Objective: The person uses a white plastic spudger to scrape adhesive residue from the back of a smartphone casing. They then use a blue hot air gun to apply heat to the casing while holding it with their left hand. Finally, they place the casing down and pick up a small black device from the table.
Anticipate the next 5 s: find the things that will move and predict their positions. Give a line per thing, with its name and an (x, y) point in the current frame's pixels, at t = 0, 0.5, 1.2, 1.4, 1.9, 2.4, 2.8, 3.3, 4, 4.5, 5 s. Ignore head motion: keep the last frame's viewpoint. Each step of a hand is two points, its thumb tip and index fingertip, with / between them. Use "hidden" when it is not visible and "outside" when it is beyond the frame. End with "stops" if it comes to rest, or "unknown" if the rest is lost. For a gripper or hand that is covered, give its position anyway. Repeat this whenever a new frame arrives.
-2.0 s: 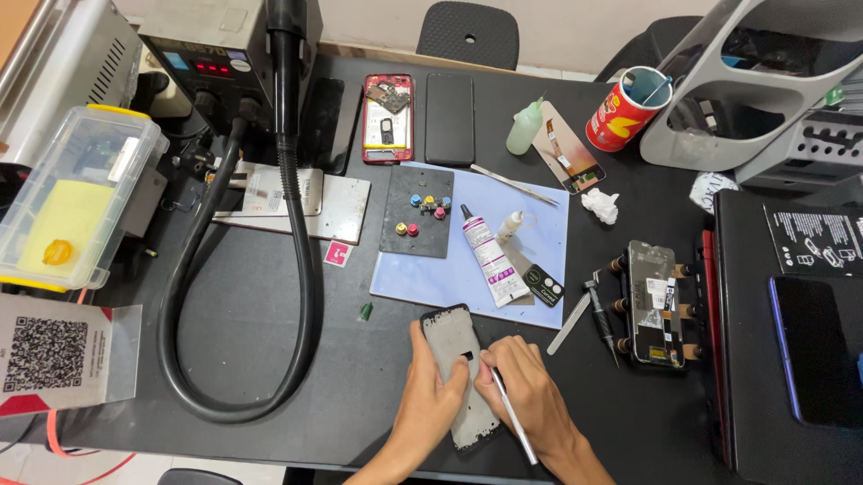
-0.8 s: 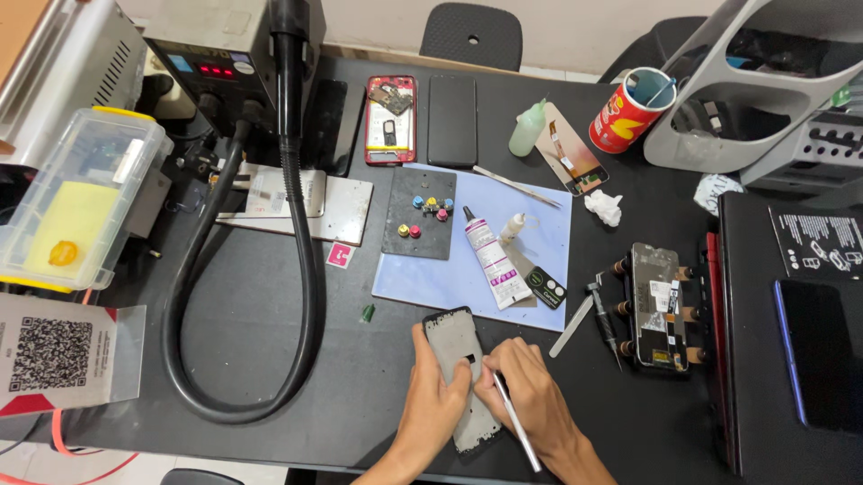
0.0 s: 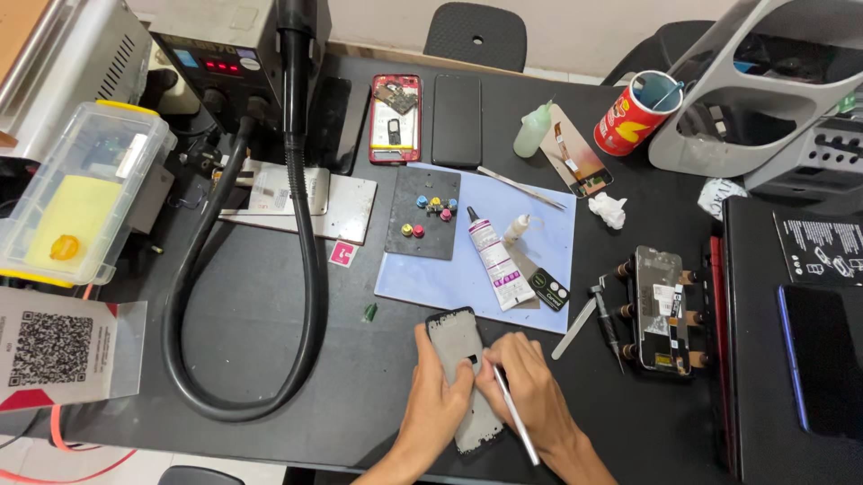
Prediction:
white pen-shaped scraping tool: (511, 406) (509, 402) (509, 399) (505, 394) (512, 399) (507, 394) (506, 393) (503, 386) (506, 391) (509, 395) (514, 389)
right hand: (483, 369)/(490, 360) (480, 365)/(488, 358) (482, 365)/(487, 352) (479, 361)/(485, 349) (484, 362)/(491, 353) (479, 362)/(486, 350) (479, 361)/(486, 349) (480, 355)/(484, 342) (481, 361)/(487, 347) (482, 363)/(490, 351) (488, 358)/(497, 342)

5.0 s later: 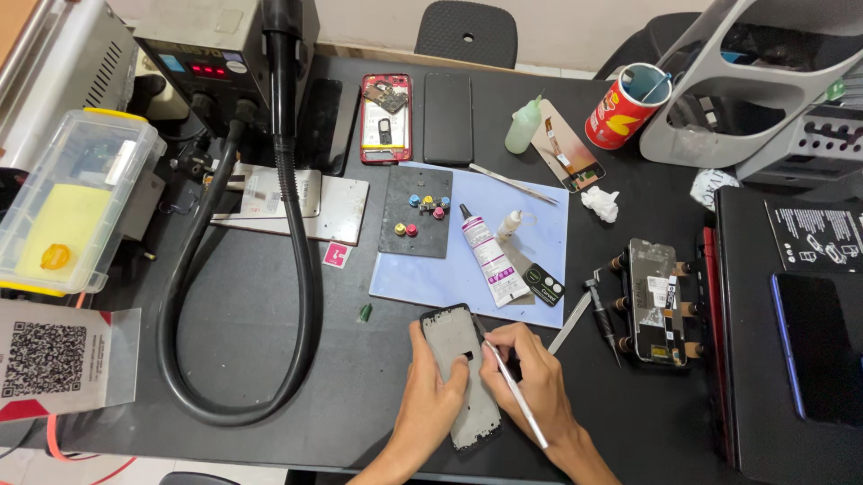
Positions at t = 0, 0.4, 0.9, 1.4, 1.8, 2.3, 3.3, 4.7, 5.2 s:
gray smartphone casing with black rim: (460, 376) (459, 376) (457, 376) (460, 377) (459, 377) (459, 377) (481, 390) (446, 406) (449, 408)
white pen-shaped scraping tool: (511, 385) (509, 383) (507, 376) (508, 388) (505, 386) (516, 372) (536, 381) (560, 384) (561, 384)
left hand: (462, 359)/(440, 324) (461, 357)/(434, 319) (461, 358)/(425, 316) (463, 360)/(436, 319) (461, 359)/(438, 322) (461, 359)/(436, 321) (484, 403)/(483, 355) (467, 392)/(448, 311) (468, 393)/(474, 331)
right hand: (485, 354)/(494, 338) (481, 353)/(489, 343) (481, 351)/(482, 332) (479, 358)/(491, 344) (478, 355)/(485, 341) (489, 337)/(496, 324) (510, 350)/(520, 344) (531, 357)/(547, 353) (518, 365)/(519, 348)

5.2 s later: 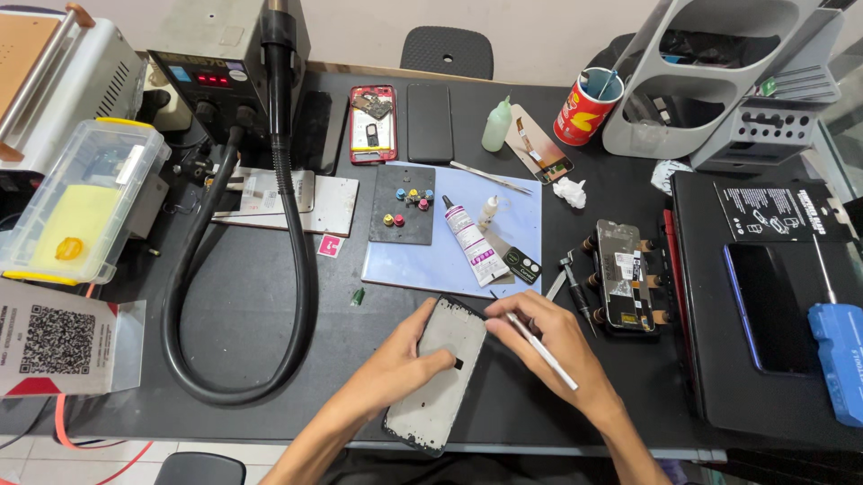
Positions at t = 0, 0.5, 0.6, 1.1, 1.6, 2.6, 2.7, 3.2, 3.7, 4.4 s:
gray smartphone casing with black rim: (436, 376) (427, 365) (424, 362) (421, 358) stops
white pen-shaped scraping tool: (535, 344) (527, 351) (531, 343) (517, 387) (524, 394) (525, 398) (524, 401) (524, 403) (527, 399) (518, 394)
left hand: (451, 358)/(456, 307) (439, 358)/(428, 310) (442, 354)/(427, 307) (453, 373)/(424, 299) (452, 375)/(420, 294) (439, 379)/(434, 299) (441, 379)/(436, 298) stops
right hand: (495, 329)/(496, 315) (496, 330)/(496, 315) (507, 326)/(502, 299) (492, 369)/(496, 356) (493, 371)/(503, 362) (492, 373)/(500, 362) (492, 375)/(503, 366) (493, 378)/(504, 372) (494, 377)/(501, 369) (490, 372)/(496, 360)

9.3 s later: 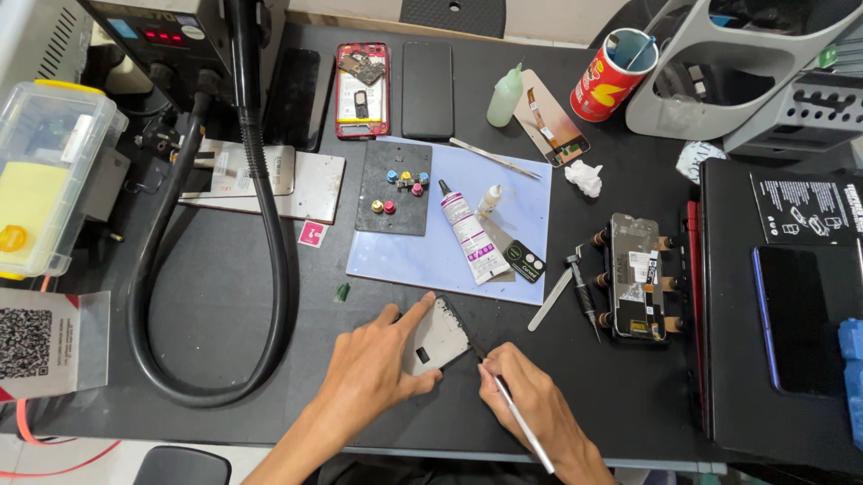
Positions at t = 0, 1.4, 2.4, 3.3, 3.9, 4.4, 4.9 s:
gray smartphone casing with black rim: (410, 358) (430, 372) (416, 361) stops
white pen-shaped scraping tool: (511, 406) (555, 400) (516, 409) (512, 416) (511, 411) stops
left hand: (434, 383)/(428, 289) (467, 393)/(441, 285) (443, 382)/(431, 289) stops
right hand: (481, 375)/(493, 369) (526, 354)/(527, 338) (489, 384)/(499, 372) (486, 386)/(497, 375) (484, 379)/(495, 372) stops

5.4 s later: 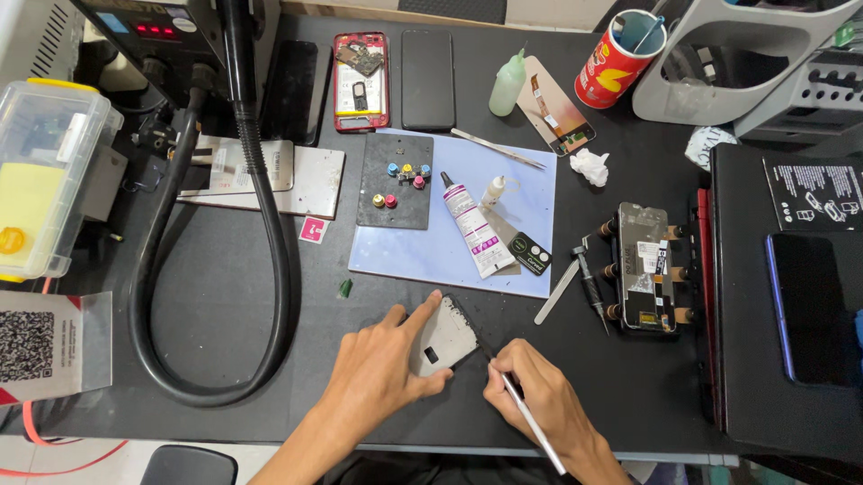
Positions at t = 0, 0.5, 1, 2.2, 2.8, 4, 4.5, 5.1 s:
gray smartphone casing with black rim: (418, 358) (420, 358) (419, 357) (479, 406) (521, 444) (730, 444) (745, 475) (670, 410)
white pen-shaped scraping tool: (522, 407) (525, 397) (530, 402) (510, 337) (510, 337) (510, 337) (510, 337) hidden
blue handheld electric tool with metal shaft: outside outside outside outside outside outside outside (766, 434)
left hand: (446, 381)/(435, 285) (445, 382)/(435, 286) (445, 380)/(437, 285) (513, 446)/(509, 314) (549, 478)/(557, 363) outside/(744, 374) outside/(762, 377) (644, 460)/(740, 361)
right hand: (491, 377)/(503, 369) (491, 367)/(506, 360) (493, 372)/(506, 366) (556, 351)/(552, 334) (602, 424)/(592, 405) outside outside (766, 434)/(774, 354)

